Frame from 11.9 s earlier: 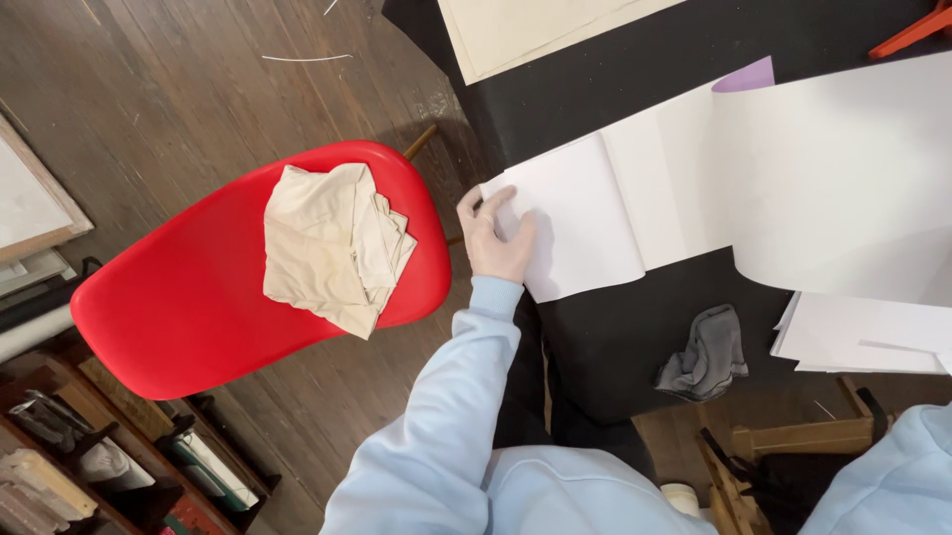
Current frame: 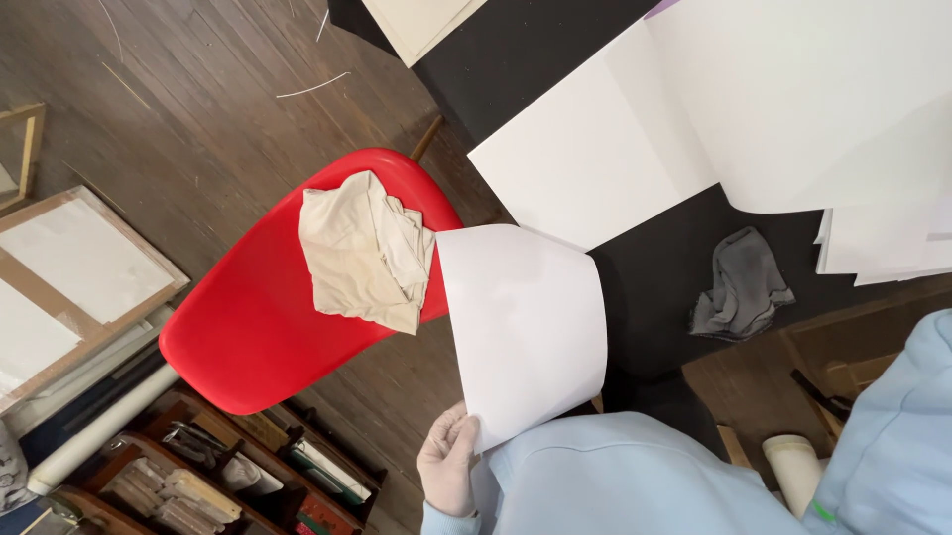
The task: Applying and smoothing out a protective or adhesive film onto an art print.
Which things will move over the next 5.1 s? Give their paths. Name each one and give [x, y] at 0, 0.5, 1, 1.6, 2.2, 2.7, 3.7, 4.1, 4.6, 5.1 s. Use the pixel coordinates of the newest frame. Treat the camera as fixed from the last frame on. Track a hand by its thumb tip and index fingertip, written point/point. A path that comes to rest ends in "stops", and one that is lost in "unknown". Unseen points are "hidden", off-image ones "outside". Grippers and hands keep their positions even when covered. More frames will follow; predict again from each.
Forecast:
small white paper sheet: [524, 330] [515, 339] [431, 379] hidden hidden hidden hidden hidden hidden hidden
large white film backing sheet: hidden hidden [776, 79] [773, 57] [770, 36] [749, 67] [761, 74] [748, 85] [730, 76] [750, 57]
left hand: [470, 422]/[469, 406] [457, 441]/[452, 422] [333, 416]/[314, 394] unknown

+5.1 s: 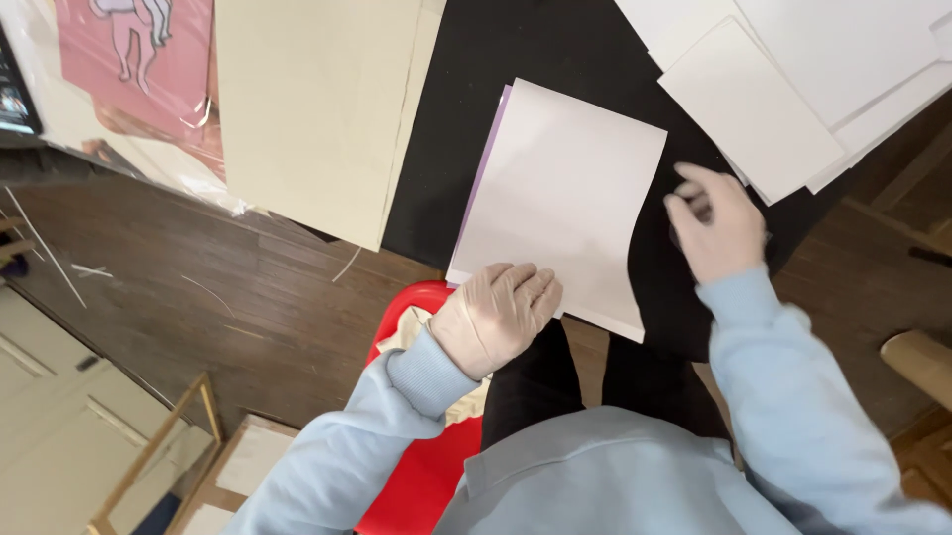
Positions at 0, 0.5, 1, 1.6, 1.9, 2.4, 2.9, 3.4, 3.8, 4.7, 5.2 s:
large white film backing sheet: [562, 205] [549, 195] [542, 198] [540, 197] [541, 196] [537, 196] [531, 202] [543, 197] [546, 201] [552, 189] [559, 182]
dark gray cloth: [699, 204] [712, 243] [599, 161] [652, 160] [592, 132] [589, 139] [573, 128] [553, 121] [537, 147] [613, 125] [605, 173]
left hand: [533, 306]/[550, 279] [524, 300]/[541, 272] [525, 299]/[539, 272] [527, 299]/[540, 271] [529, 300]/[540, 274] [524, 299]/[537, 271] [527, 298]/[536, 274] [527, 301]/[538, 274] [526, 299]/[535, 273] stops
right hand: [667, 216]/[688, 178] [715, 258]/[729, 219] [626, 198]/[602, 162] [670, 191]/[633, 158] [620, 159]/[577, 143] [610, 161]/[570, 144] [601, 154]/[558, 134] [572, 153]/[530, 131] [551, 175]/[514, 161] [636, 155]/[591, 134] [624, 196]/[582, 182]

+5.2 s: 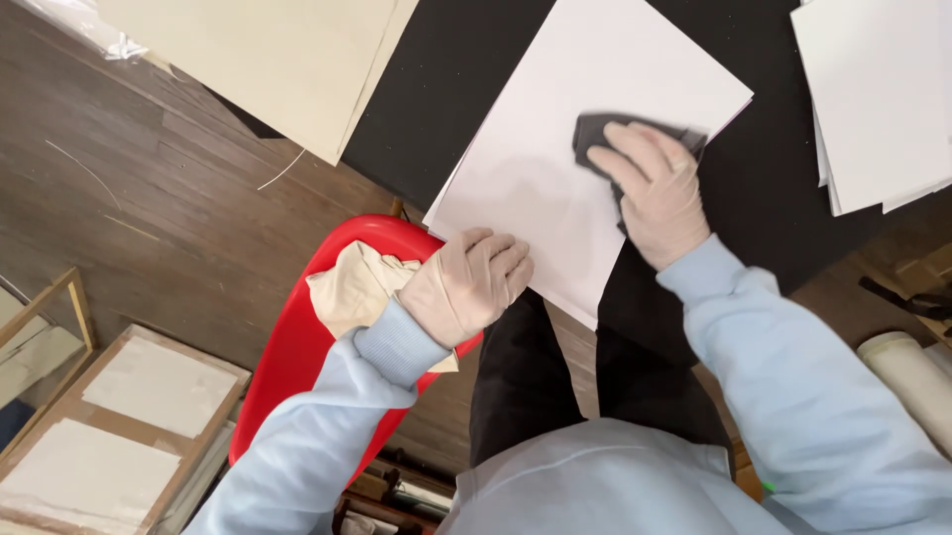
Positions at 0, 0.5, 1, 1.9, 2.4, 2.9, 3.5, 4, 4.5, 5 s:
large white film backing sheet: [577, 149] [582, 147] [571, 146] [560, 125] [534, 138] [548, 138] [524, 129] [534, 131] [546, 138] [580, 150]
dark gray cloth: [622, 149] [581, 200] [612, 172] [517, 113] [470, 169] [451, 196] [489, 213] [524, 311] [696, 258] [719, 254]
left hand: [507, 272]/[522, 251] [502, 272]/[517, 249] [496, 278]/[508, 258] [497, 277]/[507, 247] [481, 267]/[481, 252] [473, 257]/[468, 255] [450, 247]/[451, 219] [463, 216]/[451, 195] [505, 145]/[429, 87] [479, 142]/[453, 116]
right hand: [636, 178]/[595, 153] [590, 226]/[559, 209] [657, 202]/[613, 161] [554, 152]/[504, 122] [495, 199]/[455, 182] [473, 246]/[439, 226] [488, 268]/[461, 261] [550, 342]/[516, 336] [710, 285]/[703, 249] [702, 241]/[717, 206]

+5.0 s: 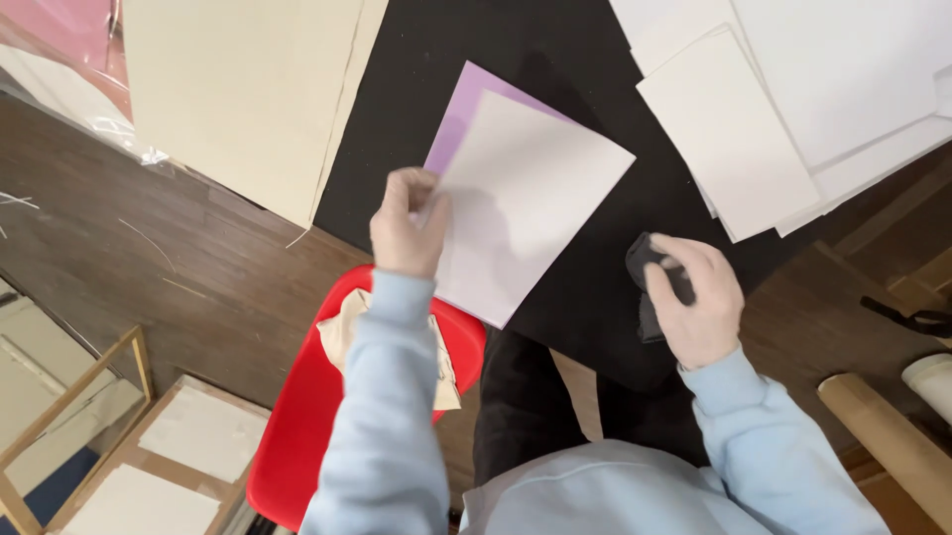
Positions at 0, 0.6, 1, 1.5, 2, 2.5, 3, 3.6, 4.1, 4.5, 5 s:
large white film backing sheet: [521, 201] [747, 167] [837, 109] stops
purple art print: [464, 107] [464, 107] [464, 107] [464, 107] [512, 197] [581, 196] hidden hidden hidden hidden hidden
dark gray cloth: [654, 282] [668, 326] [668, 326] [668, 326] [668, 326] [668, 326] [656, 301] [520, 244] [578, 129] [506, 209] [525, 69]
cream paper sheets: [250, 89] [250, 89] [311, 106] [303, 129] [295, 139] [473, 174] [536, 178] [530, 159] stops
left hand: [444, 198]/[419, 179] [524, 222]/[510, 183] [315, 219]/[293, 233] [311, 224]/[301, 222] [302, 234]/[287, 214] [432, 337]/[416, 308] [479, 341]/[458, 328] [496, 230]/[470, 180] [522, 250]/[469, 181] [520, 247]/[469, 181] [519, 246]/[462, 179]
right hand: [650, 271]/[658, 239] [774, 244]/[783, 214] unknown

